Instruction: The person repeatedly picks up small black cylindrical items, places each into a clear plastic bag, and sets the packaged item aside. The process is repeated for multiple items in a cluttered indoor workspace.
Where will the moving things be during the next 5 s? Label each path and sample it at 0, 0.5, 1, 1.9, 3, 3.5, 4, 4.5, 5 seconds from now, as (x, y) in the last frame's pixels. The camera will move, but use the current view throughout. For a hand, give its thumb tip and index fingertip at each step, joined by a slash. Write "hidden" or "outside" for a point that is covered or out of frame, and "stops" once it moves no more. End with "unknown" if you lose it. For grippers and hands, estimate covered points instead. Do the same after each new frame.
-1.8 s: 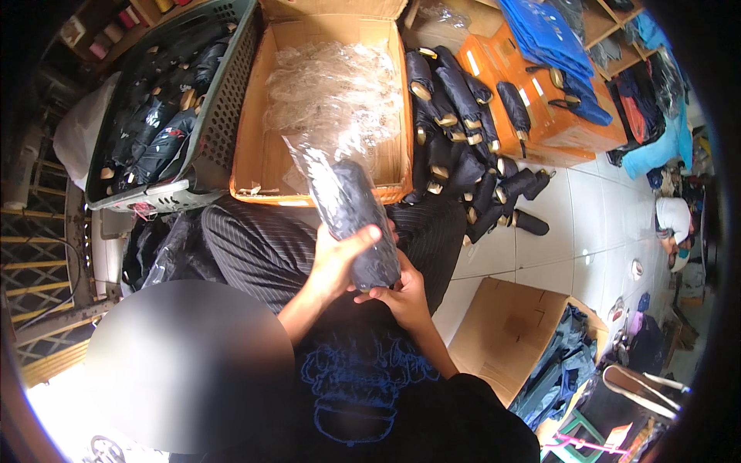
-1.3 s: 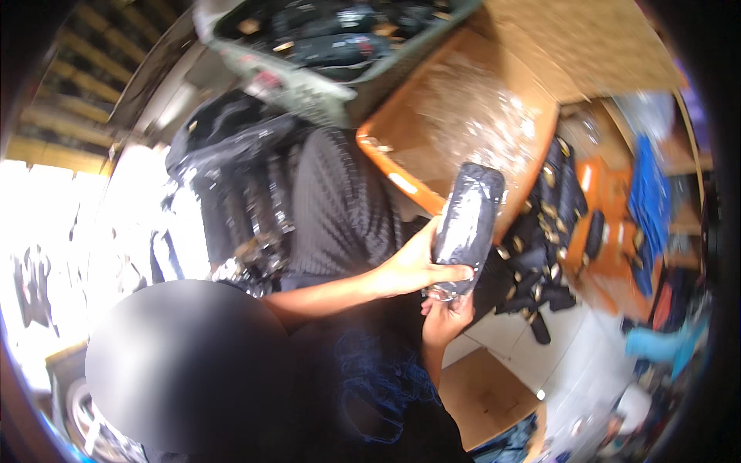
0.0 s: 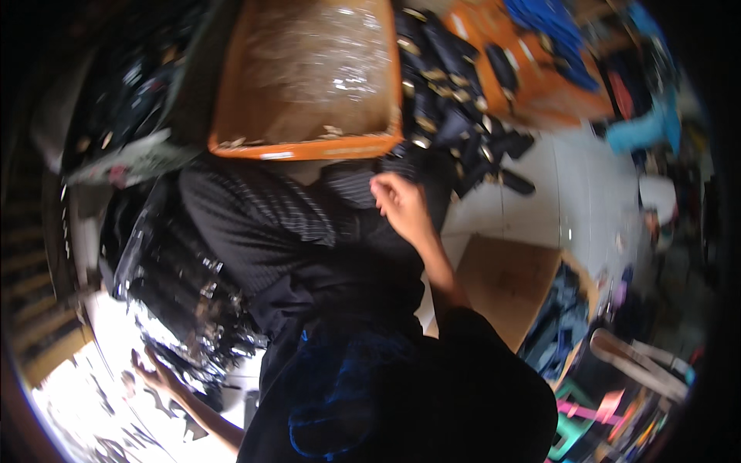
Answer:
black folded umbrella: (472, 176) (457, 191) (489, 191) (435, 175) (417, 176) (412, 181) (413, 172) stops
left hand: (143, 348)/(132, 348) (184, 238)/(178, 229) (399, 209)/(406, 205) (383, 211)/(389, 199) (377, 209)/(384, 198) (374, 212)/(379, 201) (371, 210)/(376, 204) (374, 214)/(380, 200) (371, 198)/(373, 190)
right hand: (378, 188)/(378, 187) (460, 177)/(472, 185) (485, 190)/(471, 181) (401, 224)/(435, 162) (402, 218)/(414, 167) (391, 213)/(409, 177) (386, 215)/(412, 173) (386, 213)/(405, 172) (386, 208)/(415, 169)

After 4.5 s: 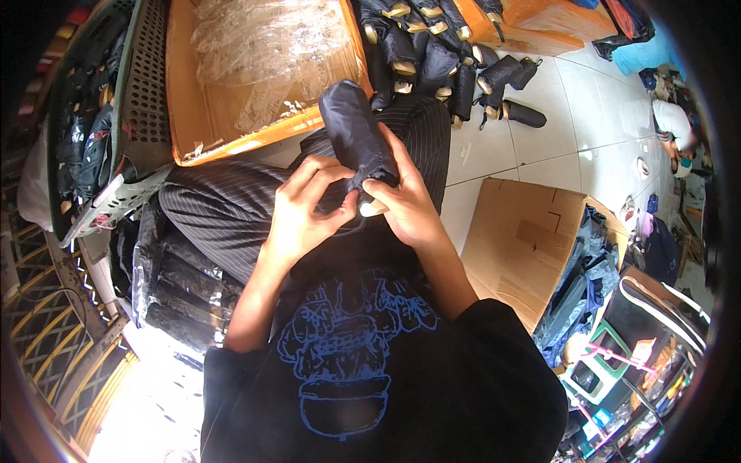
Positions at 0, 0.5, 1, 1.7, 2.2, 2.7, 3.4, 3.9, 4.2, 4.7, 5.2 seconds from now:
black folded umbrella: (360, 144) (368, 140) (369, 144) (367, 142) (368, 135) (304, 141) (297, 145) (288, 138) (306, 130) (308, 129) (300, 121)
left hand: (349, 190)/(349, 173) (346, 169)/(345, 160) (347, 178)/(351, 170) (349, 176)/(351, 166) (355, 177)/(346, 167) (314, 155)/(324, 135) (317, 166)/(328, 132) (331, 177)/(333, 150) (301, 146)/(327, 139) (287, 130)/(315, 123) (305, 121)/(303, 120)
right hand: (364, 183)/(378, 129) (365, 176)/(391, 122) (364, 180)/(388, 132) (361, 179)/(387, 130) (366, 179)/(391, 125) (334, 203)/(356, 146) (327, 236)/(349, 172) (336, 224)/(357, 179) (356, 199)/(348, 186) (351, 188)/(346, 175) (350, 180)/(341, 167)

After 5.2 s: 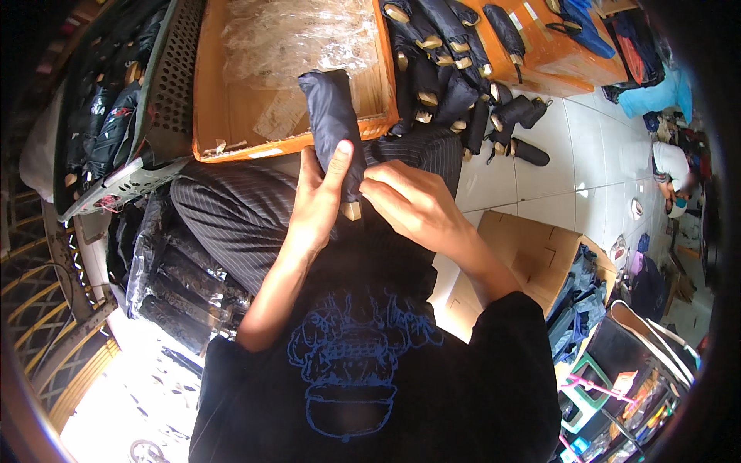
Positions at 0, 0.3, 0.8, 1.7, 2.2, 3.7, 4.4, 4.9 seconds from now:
black folded umbrella: (336, 139) (369, 142) (427, 189) (454, 155) (405, 178) (448, 194) (421, 191) (412, 183)
clear plastic sleeve: hidden hidden (334, 75) (396, 127) (353, 156) (327, 208) (317, 175) (344, 156)
left hand: (343, 140)/(333, 138) (356, 138)/(370, 140) (347, 106)/(334, 90) (354, 183)/(371, 171) (349, 149)/(356, 149) (338, 158)/(335, 158) (295, 106)/(294, 115) (337, 154)/(339, 152)
right hand: (375, 202)/(370, 189) (422, 170)/(406, 151) (438, 187)/(419, 182) (488, 161)/(419, 121) (419, 177)/(390, 158) (456, 217)/(413, 179) (430, 204)/(389, 181) (424, 185)/(382, 168)

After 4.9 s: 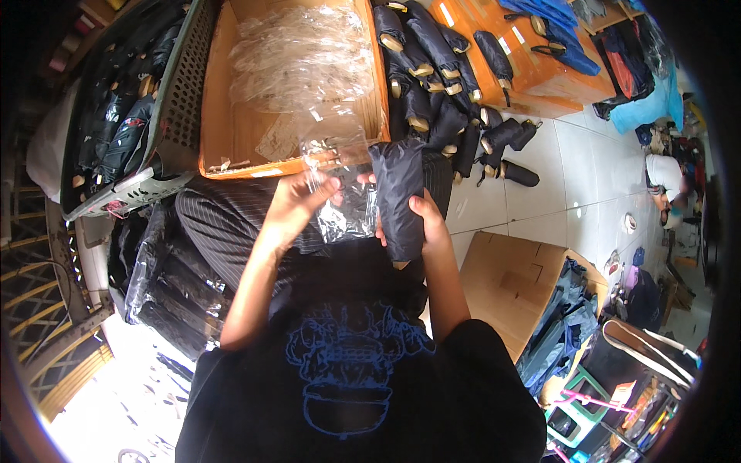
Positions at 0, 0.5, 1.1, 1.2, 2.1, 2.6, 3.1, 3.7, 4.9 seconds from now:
black folded umbrella: (401, 201) (385, 203) (380, 250) (379, 246) (396, 234) (389, 240) (386, 242) (402, 247) (384, 239)
clear plastic sleeve: (339, 176) (323, 168) (344, 166) (345, 166) (331, 159) (345, 169) (356, 165) (344, 164) (352, 158)
left hand: (333, 174)/(335, 173) (337, 200)/(302, 165) (342, 201)/(343, 195) (342, 203)/(344, 196) (351, 216)/(356, 209) (343, 202)/(349, 194) (351, 210)/(356, 200) (352, 232)/(365, 219) (346, 198)/(351, 188)
right hand: (412, 203)/(374, 188) (393, 197)/(368, 194) (392, 267)/(374, 219) (389, 263)/(372, 214) (391, 246)/(393, 184) (388, 259)/(390, 187) (393, 265)/(393, 179) (396, 260)/(393, 189) (390, 256)/(376, 193)

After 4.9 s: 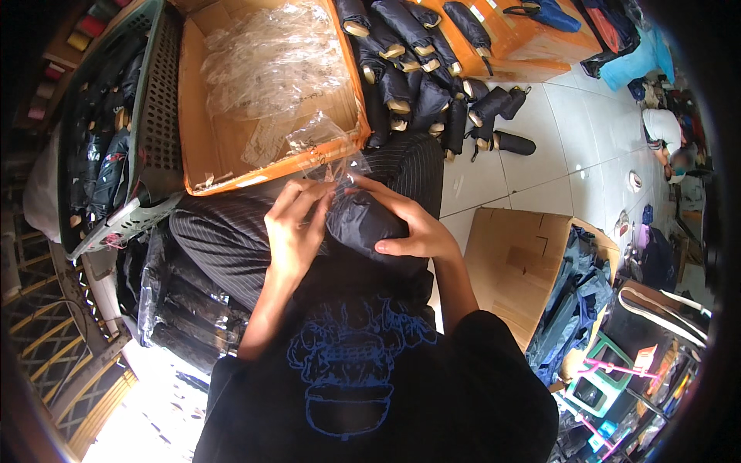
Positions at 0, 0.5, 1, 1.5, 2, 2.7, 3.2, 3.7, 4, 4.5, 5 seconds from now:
black folded umbrella: (372, 233) (368, 228) (362, 234) (351, 261) (352, 263) (354, 262) (355, 264) (347, 262) (335, 224) (319, 199) (235, 243)
clear plastic sleeve: (326, 154) (303, 156) (293, 165) (301, 205) (316, 212) (327, 209) (331, 199) (329, 208) (309, 180) (311, 185) (230, 238)
left hand: (328, 196)/(330, 185) (327, 211)/(327, 203) (331, 224)/(332, 219) (329, 241)/(333, 225) (349, 252)/(337, 225) (345, 242)/(346, 228) (345, 248)/(343, 227) (349, 263)/(347, 246) (347, 223)/(345, 210) (325, 189)/(317, 174) (235, 276)/(214, 254)
right hand: (380, 250)/(358, 186) (364, 240)/(359, 188) (352, 247)/(355, 187) (345, 274)/(351, 227) (373, 238)/(374, 223) (362, 250)/(376, 240) (362, 250)/(365, 241) (358, 277)/(357, 258) (348, 274)/(349, 234) (338, 272)/(348, 208) (311, 277)/(304, 254)

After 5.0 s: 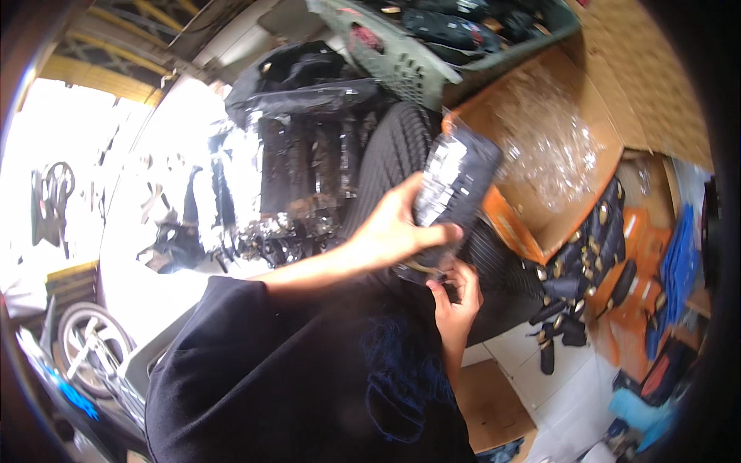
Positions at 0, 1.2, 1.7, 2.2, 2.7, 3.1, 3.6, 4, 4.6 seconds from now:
black folded umbrella: (550, 309) (550, 309) (551, 319) (554, 309) (533, 291) (530, 295) (521, 291) (519, 290) (498, 268)
left hand: (452, 231)/(442, 190) (226, 100)/(209, 82) (442, 175)/(444, 161) (521, 309)/(534, 309) (499, 309)/(511, 309) (497, 300)/(511, 302) (486, 284)/(498, 284) (474, 282)/(490, 285) (470, 285)/(483, 246)
right hand: (432, 279)/(453, 265) (541, 311)/(543, 318) (543, 324)/(536, 313) (526, 327)/(532, 297) (517, 305)/(510, 279) (517, 308)/(512, 283) (508, 297)/(508, 282) (510, 296)/(504, 281) (472, 293)/(495, 283)

